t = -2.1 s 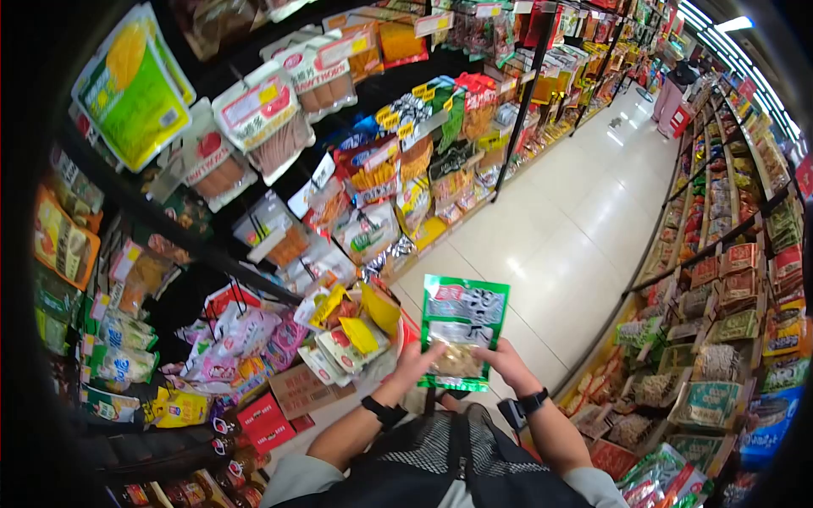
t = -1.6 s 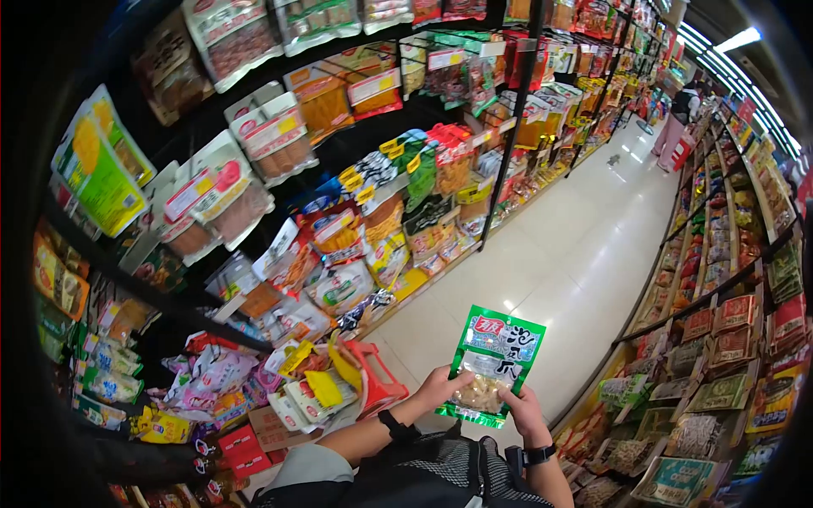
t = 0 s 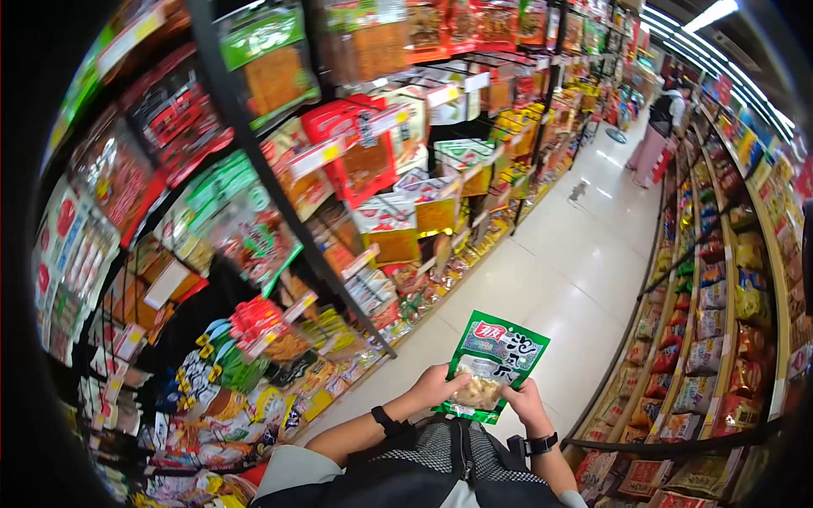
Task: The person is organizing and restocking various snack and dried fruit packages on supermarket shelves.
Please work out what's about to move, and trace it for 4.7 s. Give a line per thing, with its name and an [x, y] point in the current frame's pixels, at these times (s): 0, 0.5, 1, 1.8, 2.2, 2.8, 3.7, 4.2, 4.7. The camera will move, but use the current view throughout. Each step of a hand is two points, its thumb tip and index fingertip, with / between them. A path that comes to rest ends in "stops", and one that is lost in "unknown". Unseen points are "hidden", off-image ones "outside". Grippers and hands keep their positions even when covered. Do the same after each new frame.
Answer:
green pickled chicken feet packet: [489, 367] [569, 306] [599, 222] [624, 171] [625, 157] [621, 130] [635, 107] [628, 94] [614, 81]
left hand: [468, 379]/[467, 376] [557, 306]/[553, 306] [589, 215]/[589, 220] [620, 164]/[619, 168] [620, 152]/[620, 156] [617, 125]/[617, 128] [633, 102]/[634, 104] [626, 90]/[626, 93] [614, 81]/[612, 80]
right hand: [499, 392]/[494, 382] [575, 325]/[572, 318] [608, 231]/[606, 229] [633, 173]/[631, 173] [632, 156]/[630, 156] [627, 128]/[626, 129] [642, 107]/[640, 108] [634, 93]/[632, 93] [619, 79]/[616, 79]

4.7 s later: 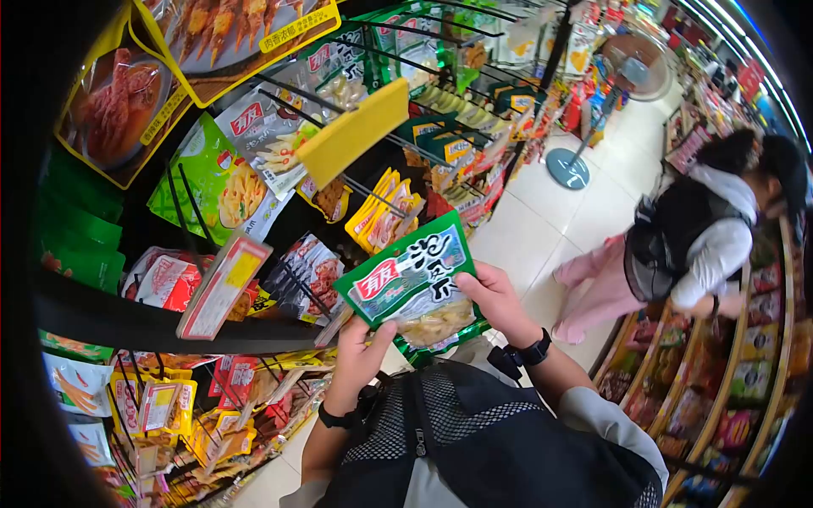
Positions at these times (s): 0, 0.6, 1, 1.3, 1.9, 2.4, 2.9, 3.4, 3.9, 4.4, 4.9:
green pickled chicken feet packet: [417, 290] [455, 160] [448, 137] [446, 139] [389, 107] [373, 100] stops
yellow meat skewer packet: [235, 19] [235, 19] [235, 19] [235, 19] [235, 19] [235, 19] [235, 19] [235, 19] [235, 19] [235, 19] outside
left hand: [392, 325]/[391, 308] [445, 122]/[440, 121] [440, 91]/[428, 81] [437, 93]/[427, 83] [373, 71]/[363, 69] [351, 90]/[327, 89] [431, 220]/[437, 226] [433, 238]/[434, 243] [517, 163]/[507, 144] unknown
right hand: [459, 278]/[442, 272] [495, 140]/[477, 139] [488, 112]/[471, 113] [484, 114]/[467, 116] [420, 83]/[406, 90] [441, 89]/[431, 74] [490, 181]/[484, 185] [482, 185]/[473, 185] [580, 93]/[572, 82] outside outside

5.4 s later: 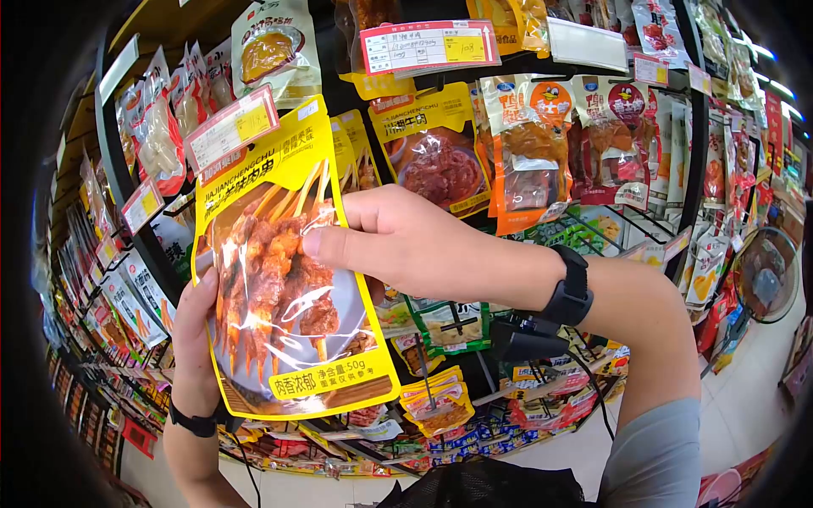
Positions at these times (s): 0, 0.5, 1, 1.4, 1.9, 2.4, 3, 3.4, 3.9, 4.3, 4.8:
yellow meat skewer packet: [287, 267] [316, 365] [376, 456] [318, 476] [224, 503] [185, 500] [150, 470] [129, 460] [121, 449] [110, 438] [107, 436]
left hand: [207, 272]/[241, 245] [273, 419]/[277, 357] [364, 473]/[367, 451] [302, 493]/[301, 476] outside/[213, 503] [181, 505]/[187, 506] [145, 474]/[149, 475] [118, 461]/[121, 463] [112, 450]/[114, 452] [102, 440]/[104, 440] [102, 438]/[104, 438]
right hand: [306, 246]/[310, 271] [371, 404]/[402, 402] [403, 453]/[407, 444] [331, 478]/[333, 474] [218, 496]/[220, 494] [179, 488]/[181, 490] [146, 460]/[148, 462] [127, 452]/[130, 453] [120, 443]/[122, 445] [110, 432]/[112, 435] [105, 430]/[106, 432]

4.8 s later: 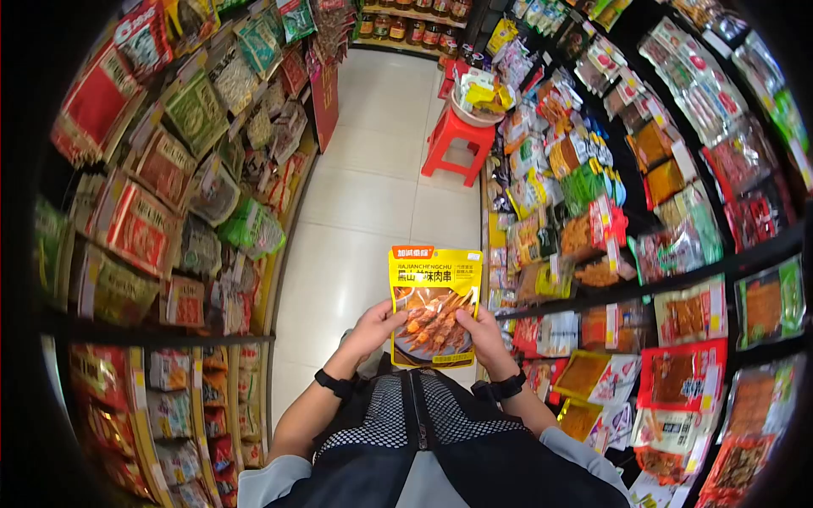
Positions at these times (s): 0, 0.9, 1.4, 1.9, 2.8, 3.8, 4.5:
yellow meat skewer packet: [433, 306] [426, 87] [427, 58] [436, 44] [481, 49] [488, 93] [505, 52]
yellow and green winter melon candy bag: [480, 97] [480, 97] [480, 97] [480, 97] [480, 97] [482, 93] [492, 53]
left hand: [407, 312]/[415, 303] [410, 94]/[411, 102] [416, 56]/[419, 63] [429, 39]/[431, 45] [475, 50]/[477, 53] [478, 84]/[476, 87] [491, 43]/[489, 48]
right hand: [458, 312]/[453, 303] [443, 90]/[435, 92] [440, 62]/[438, 65] [447, 48]/[445, 52] [473, 50]/[477, 58] [476, 89]/[472, 97] [473, 46]/[489, 51]

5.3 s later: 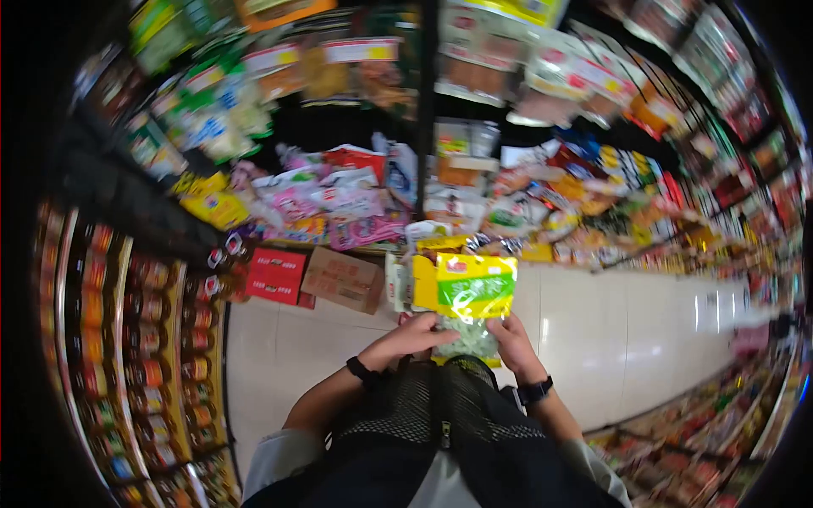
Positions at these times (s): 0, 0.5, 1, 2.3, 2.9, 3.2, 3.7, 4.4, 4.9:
yellow and green winter melon candy bag: [473, 309] [409, 303] [375, 281] [124, 61] [158, 32] stops
left hand: [455, 338]/[458, 327] [390, 339]/[391, 317] [355, 318]/[359, 295] [104, 81]/[115, 67] [139, 54]/[146, 53] [117, 95]/[122, 91] [202, 212]/[205, 221] [236, 223]/[239, 231] [175, 164]/[177, 169]
right hand: [488, 321]/[482, 306] [417, 321]/[417, 305] [400, 321]/[394, 307] [120, 75]/[126, 76] [154, 52]/[164, 54] [139, 95]/[150, 86] [229, 227]/[232, 231] [250, 214]/[253, 220] [170, 173]/[170, 170]

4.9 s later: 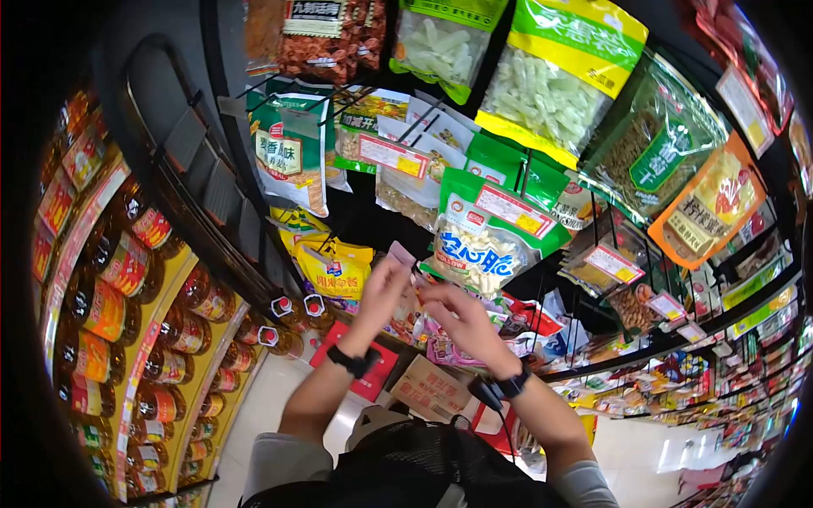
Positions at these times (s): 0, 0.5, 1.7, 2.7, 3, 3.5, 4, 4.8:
yellow meat skewer packet: [551, 434] [551, 434] [551, 434] [551, 434] [551, 434] [551, 434] [551, 434] [588, 436]
white snack pouch with clear window: [419, 174] [420, 177] [373, 251] [525, 453] [558, 469] [601, 449] [581, 435] [594, 441]
left hand: [408, 270]/[406, 277] [386, 179]/[375, 168] [333, 248]/[335, 234] [506, 438]/[509, 436] [548, 450]/[552, 450] [591, 437]/[596, 436] [571, 423]/[568, 415] [591, 439]/[591, 435]
right hand: [432, 307]/[426, 296] [427, 231]/[441, 209] [401, 285]/[394, 269] [519, 471]/[523, 462] [545, 487]/[552, 479] [592, 469]/[596, 462] [574, 453]/[575, 448] [572, 453]/[578, 446]

